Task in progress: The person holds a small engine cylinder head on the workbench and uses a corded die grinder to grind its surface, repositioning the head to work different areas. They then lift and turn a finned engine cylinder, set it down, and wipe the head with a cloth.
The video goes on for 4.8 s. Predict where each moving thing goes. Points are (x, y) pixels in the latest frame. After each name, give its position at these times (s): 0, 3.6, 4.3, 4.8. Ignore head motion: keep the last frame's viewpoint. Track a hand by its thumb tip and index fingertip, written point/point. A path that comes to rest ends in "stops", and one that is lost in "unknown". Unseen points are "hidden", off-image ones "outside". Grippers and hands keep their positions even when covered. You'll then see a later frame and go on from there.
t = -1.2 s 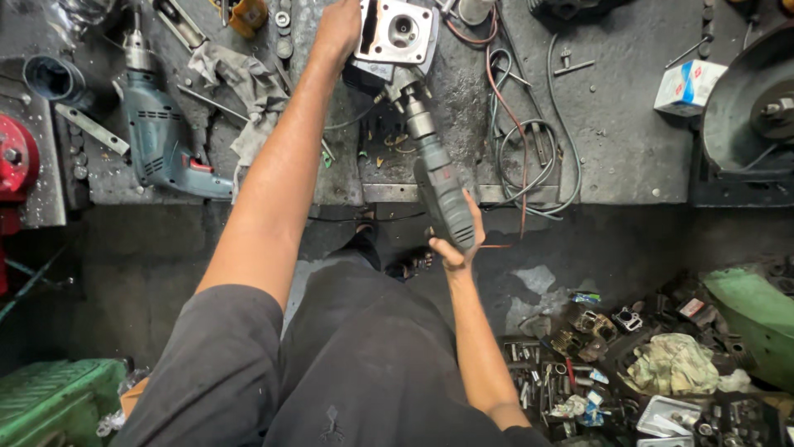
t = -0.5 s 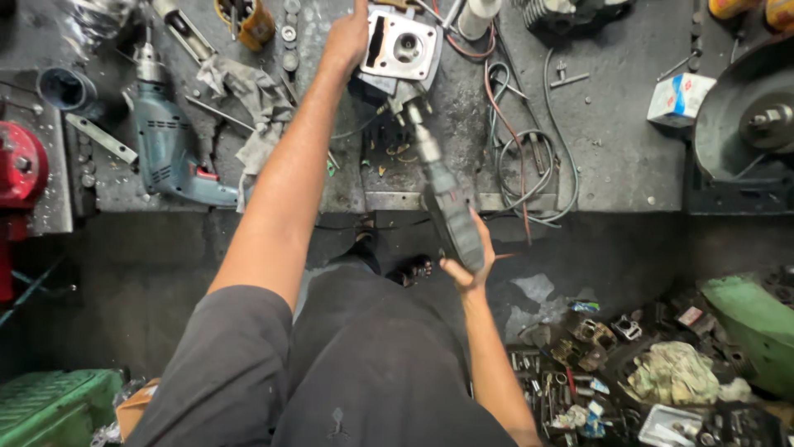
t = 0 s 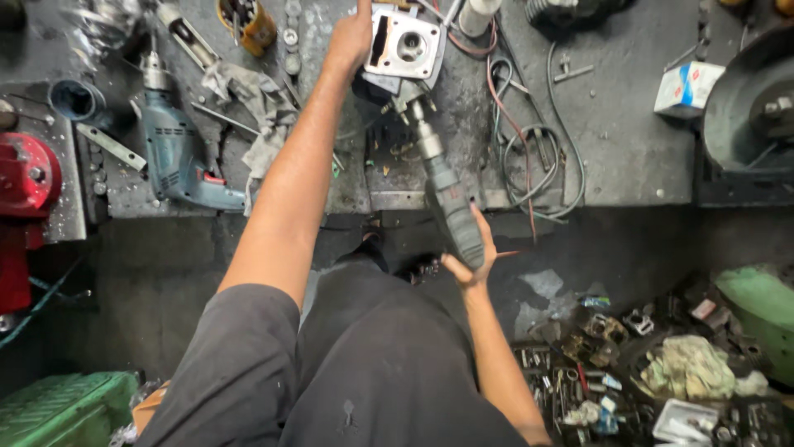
grey corded drill-style grinder: (452, 207) (432, 211) stops
right hand: (447, 253)/(474, 203) (431, 260)/(460, 212) stops

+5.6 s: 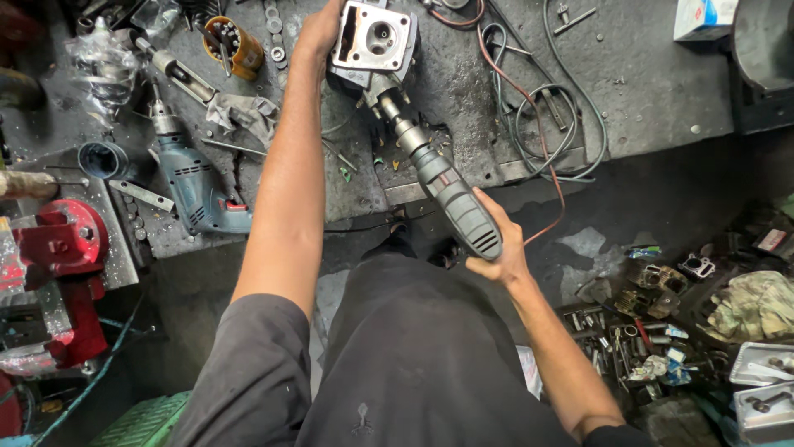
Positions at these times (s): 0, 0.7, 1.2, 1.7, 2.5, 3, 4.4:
grey corded drill-style grinder: (452, 196) (461, 191) (470, 201) (476, 198) (465, 201) (455, 198) (477, 182)
right hand: (472, 255)/(477, 190) (479, 254)/(464, 215) (486, 267)/(491, 205) (489, 260)/(471, 225) (476, 257)/(490, 192) (464, 239)/(490, 197) (490, 242)/(502, 187)

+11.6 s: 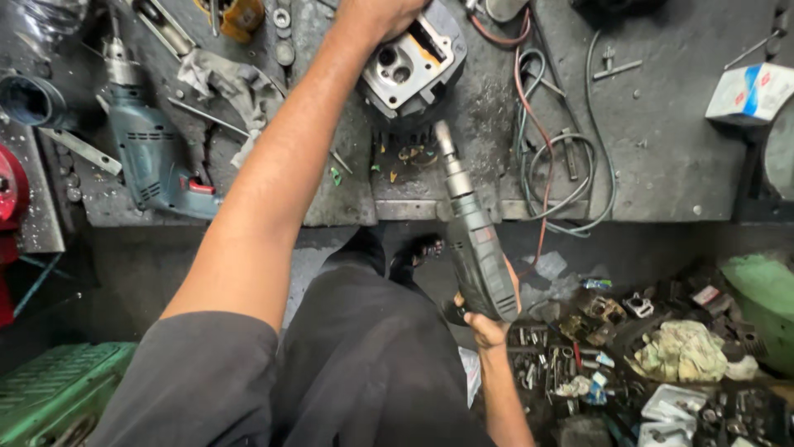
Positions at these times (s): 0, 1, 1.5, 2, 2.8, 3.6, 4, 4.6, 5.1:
silver engine cylinder head: hidden hidden hidden hidden (409, 122) (414, 144) (404, 138) (400, 147) (416, 145)
grey corded drill-style grinder: (479, 251) (449, 251) (432, 228) (439, 250) (513, 303) (501, 298) (480, 288) (443, 263) (408, 287)
right hand: (470, 315)/(498, 251) (441, 310)/(466, 256) (430, 289)/(415, 239) (444, 309)/(427, 262) (516, 361)/(495, 315) (510, 356)/(516, 300) (490, 341)/(494, 286) (448, 316)/(432, 276) (388, 326)/(426, 290)

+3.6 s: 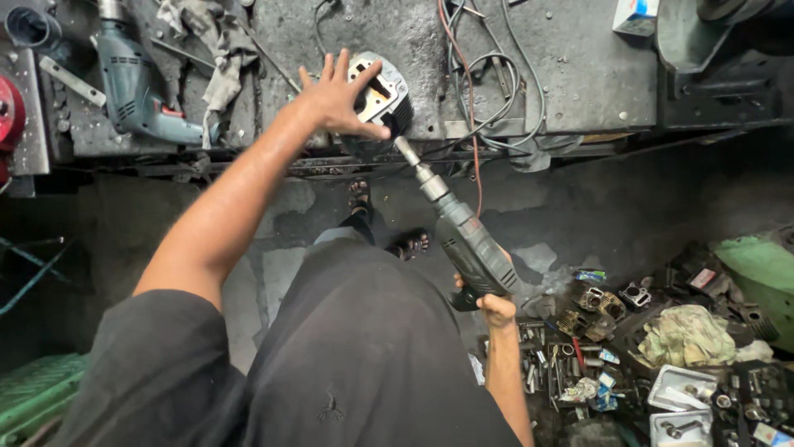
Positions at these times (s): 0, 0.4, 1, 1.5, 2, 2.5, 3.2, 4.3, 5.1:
silver engine cylinder head: (376, 96) (368, 96) (365, 102) (378, 96) (379, 92) (388, 100) (388, 103) (390, 91) (394, 90)
grey corded drill-style grinder: (471, 246) (450, 238) (418, 227) (385, 250) (380, 243) (469, 220) (375, 270) (405, 244) (417, 232)
left hand: (384, 137)/(378, 65) (370, 67)/(362, 50) (364, 66)/(357, 57) (373, 60)/(364, 51) (377, 57)/(369, 47) (391, 69)/(387, 56) (391, 66)/(387, 59) (386, 52)/(379, 46) (392, 55)/(386, 47)
right hand: (483, 303)/(487, 249) (463, 289)/(465, 237) (426, 279)/(408, 242) (365, 288)/(403, 253) (359, 277)/(399, 244) (473, 278)/(480, 218) (395, 315)/(399, 267) (384, 290)/(386, 258) (400, 270)/(436, 231)

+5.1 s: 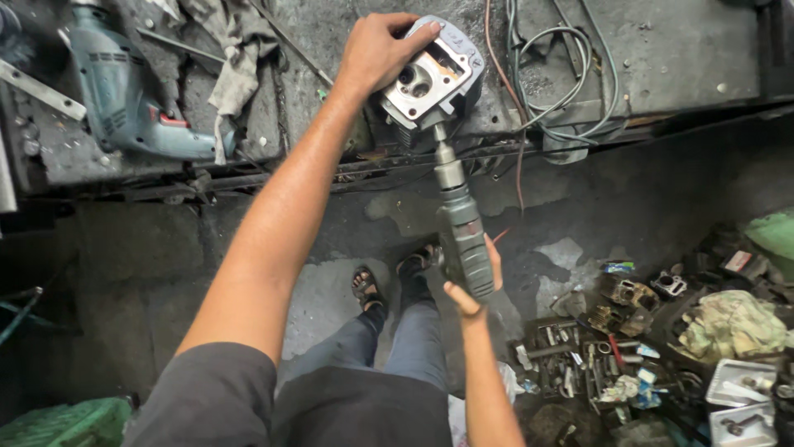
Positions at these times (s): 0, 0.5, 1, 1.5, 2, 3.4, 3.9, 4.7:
silver engine cylinder head: (433, 75) (442, 77) (435, 77) (423, 75) (436, 76) (417, 90) (415, 110) (444, 139)
grey corded drill-style grinder: (464, 240) (575, 206) (489, 240) (418, 242) (446, 254) (503, 121) (446, 104) (545, 145)
left hand: (434, 30)/(420, 24) (447, 36)/(433, 27) (440, 30)/(427, 25) (429, 26)/(414, 21) (433, 28)/(419, 26) (384, 60)/(371, 55) (399, 112)/(394, 110) (405, 139)/(398, 139)
right hand: (449, 286)/(486, 237) (603, 267)/(604, 188) (477, 291)/(508, 236) (390, 269)/(430, 235) (417, 304)/(468, 263) (510, 203)/(543, 130) (465, 179)/(441, 101) (514, 221)/(579, 153)

